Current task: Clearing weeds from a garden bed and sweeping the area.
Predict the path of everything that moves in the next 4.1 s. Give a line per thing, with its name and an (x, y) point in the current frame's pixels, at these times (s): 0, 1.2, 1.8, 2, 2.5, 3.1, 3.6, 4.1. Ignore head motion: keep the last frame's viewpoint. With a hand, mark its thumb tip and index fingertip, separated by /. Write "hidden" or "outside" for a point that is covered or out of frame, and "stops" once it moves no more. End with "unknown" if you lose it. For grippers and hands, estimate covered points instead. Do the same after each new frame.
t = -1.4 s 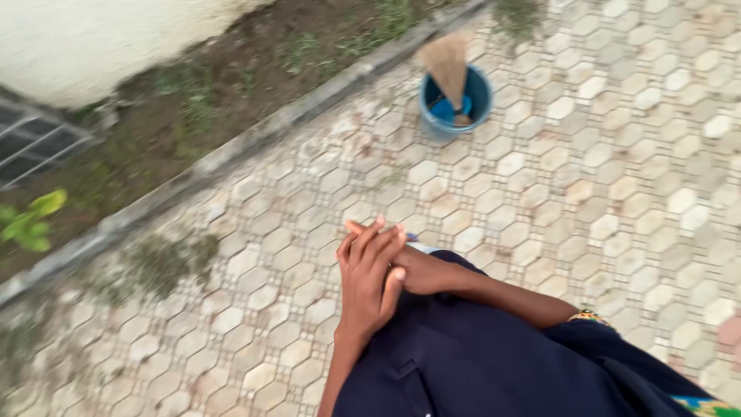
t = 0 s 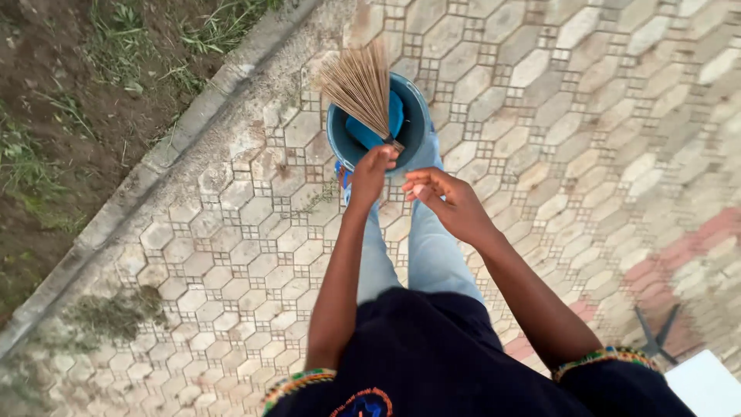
straw hand broom: (366, 102) (335, 108) (253, 167) (174, 193) (221, 234) (302, 242) (339, 309) (345, 323)
left hand: (384, 157)/(391, 154) (357, 135)/(364, 138) (320, 175)/(320, 169) (281, 187)/(281, 169) (321, 222)/(324, 223) (332, 225)/(359, 219) (373, 230)/(380, 232) (380, 253)/(394, 234)
right hand: (418, 188)/(406, 178) (420, 145)/(416, 147) (312, 202)/(321, 193) (295, 249)/(312, 209) (318, 299)/(350, 252) (362, 299)/(373, 248) (397, 338)/(387, 320) (431, 348)/(408, 334)

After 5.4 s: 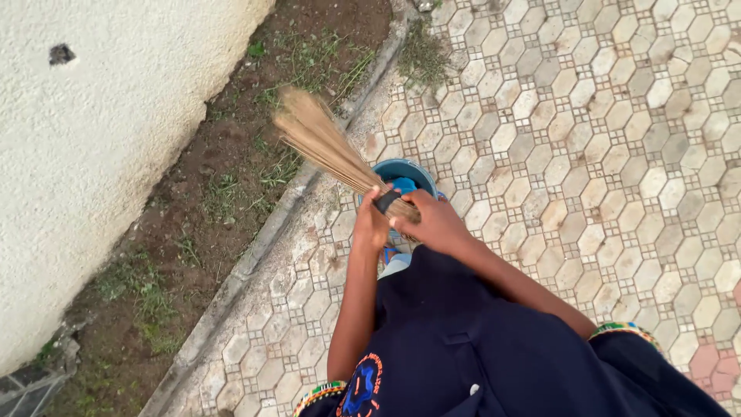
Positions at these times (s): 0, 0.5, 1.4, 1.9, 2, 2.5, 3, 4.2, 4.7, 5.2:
straw hand broom: (343, 163) (385, 188) (336, 182) (372, 172) (362, 171) (336, 197) (355, 190) (461, 114) (461, 75) (417, 40)
left hand: (372, 187)/(382, 177) (382, 211)/(397, 213) (358, 189)/(364, 181) (397, 198)/(404, 193) (393, 199)/(399, 196) (359, 209)/(372, 200) (378, 199)/(386, 199) (481, 125)/(488, 127) (479, 86)/(487, 91) (436, 46)/(442, 47)
right hand: (394, 223)/(407, 199) (366, 231)/(382, 227) (385, 225)/(386, 192) (360, 212)/(375, 206) (357, 209)/(371, 205) (342, 220)/(358, 215) (368, 241)/(380, 221) (630, 32)/(612, 29) unknown

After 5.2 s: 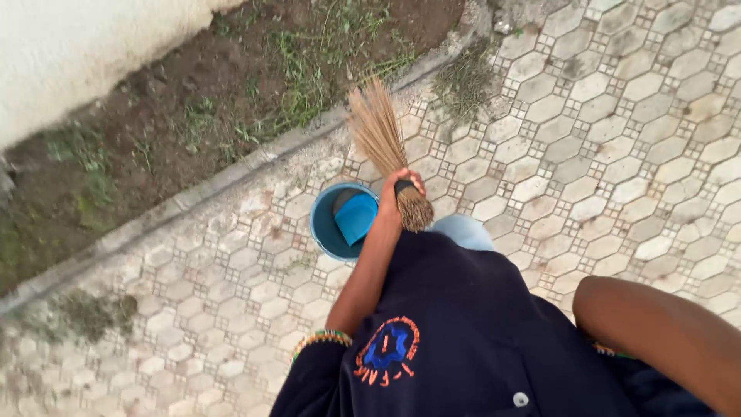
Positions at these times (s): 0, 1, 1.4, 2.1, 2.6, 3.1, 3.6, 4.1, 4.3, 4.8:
straw hand broom: (389, 154) (455, 55) (429, 73) (383, 119) (356, 116) (386, 187) (372, 221) (352, 229) stops
blue-grey plastic bucket: (348, 222) (348, 222) (348, 222) (348, 222) (356, 225) (422, 254) (435, 263) stops
left hand: (403, 172)/(409, 176) (448, 73)/(445, 74) (388, 114)/(395, 108) (402, 204)/(408, 200) (398, 211)/(401, 209) (431, 225)/(427, 222) (423, 196)/(421, 191) (418, 171)/(418, 168) (409, 158)/(409, 155) (409, 127)/(405, 125)
right hand: (671, 389)/(648, 347) (475, 47)/(474, 50) (447, 76)/(444, 73) (374, 132)/(367, 129) (360, 143)/(354, 137) (377, 190)/(365, 185) (369, 202)/(349, 196) (435, 129)/(431, 125) (432, 115)/(426, 111) (428, 102)/(421, 99)

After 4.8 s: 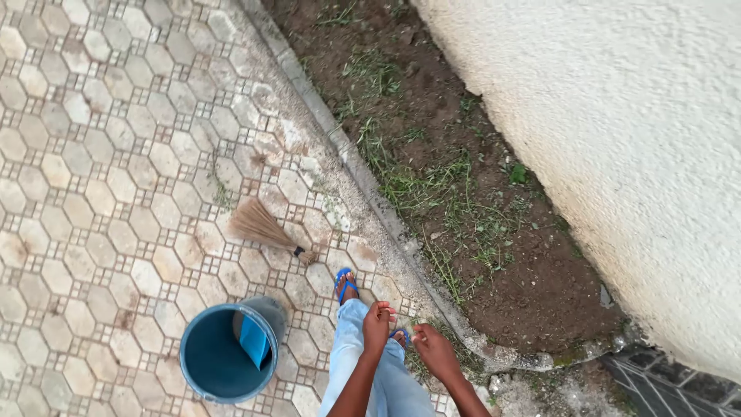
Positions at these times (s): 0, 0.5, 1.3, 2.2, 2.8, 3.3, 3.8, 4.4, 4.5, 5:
bunch of pulled green weeds: hidden hidden hidden hidden (515, 201) (525, 215) (487, 232) (493, 201) (484, 203) (469, 157)
left hand: (385, 310)/(388, 304) (402, 262)/(408, 245) (443, 262)/(452, 244) (462, 222)/(464, 208) (491, 231)/(493, 227) (496, 223)/(499, 220) (503, 221)/(506, 218) (500, 193)/(503, 187) (500, 190)/(503, 184) (503, 182)/(506, 176)
right hand: (414, 338)/(416, 327) (447, 257)/(448, 254) (424, 237)/(441, 221) (451, 270)/(459, 268) (453, 248)/(459, 243) (504, 247)/(506, 241) (468, 268)/(469, 268) (448, 214)/(459, 204) (448, 218)/(454, 214) (449, 189)/(456, 185)

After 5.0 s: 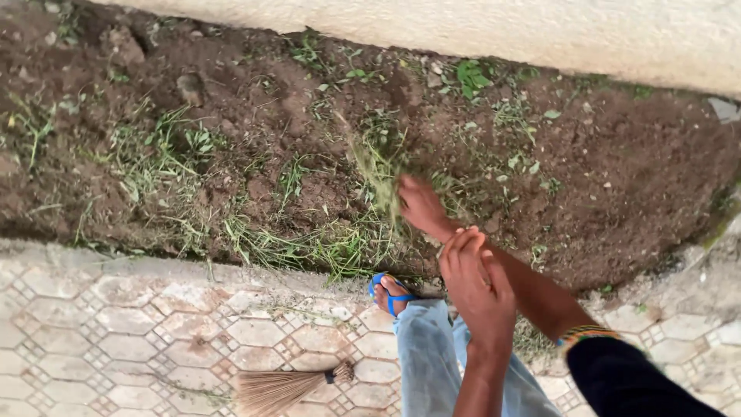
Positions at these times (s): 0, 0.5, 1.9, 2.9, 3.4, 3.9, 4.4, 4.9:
bunch of pulled green weeds: (382, 174) (375, 162) (426, 139) (347, 220) (301, 267) outside outside outside
left hand: (486, 253)/(481, 234) (424, 266)/(417, 253) (425, 263)/(417, 247) (395, 299)/(378, 282) (366, 367)/(347, 355) outside outside outside
right hand: (400, 205)/(403, 191) (398, 196)/(387, 179) (443, 171)/(448, 160) (364, 245)/(354, 234) (376, 232)/(367, 219) outside/(334, 415) outside outside

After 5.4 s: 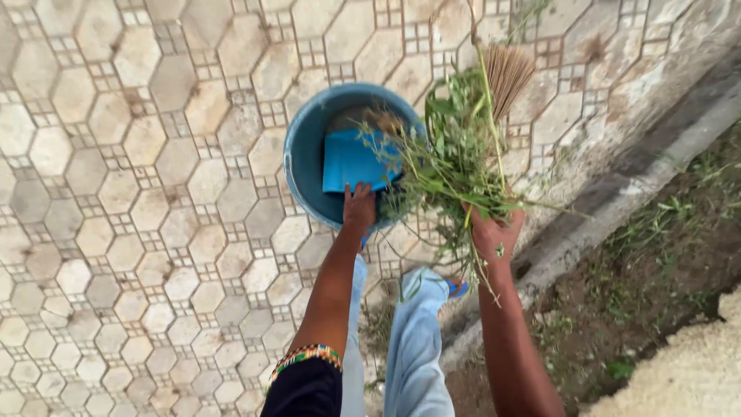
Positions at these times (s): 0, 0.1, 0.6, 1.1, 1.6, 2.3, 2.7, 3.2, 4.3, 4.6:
blue-grey plastic bucket: (354, 156) (354, 156) (354, 156) (354, 156) (354, 156) (364, 164) (419, 189) (442, 210) (658, 208) (705, 224)
bright blue plastic dustpan: (359, 161) (356, 170) (318, 208) (383, 193) (490, 204) (442, 233) (440, 252) stops
bunch of pulled green weeds: (454, 162) (460, 167) (413, 175) (321, 141) stops
left hand: (371, 203)/(371, 197) (368, 207)/(367, 201) (300, 250)/(304, 250) (392, 257)/(397, 256) (454, 255)/(455, 240) (416, 219)/(413, 203) (458, 248)/(460, 234) (455, 234)/(435, 239) (619, 234)/(613, 228) (612, 303)/(632, 284)
right hand: (470, 202)/(482, 192) (476, 205)/(484, 195) (416, 220)/(419, 210) (425, 211)/(408, 215) (500, 240)/(504, 234) (453, 272)/(468, 265) (450, 291)/(452, 288) (474, 317)/(471, 314) (537, 323)/(536, 318) (530, 344)/(529, 339)

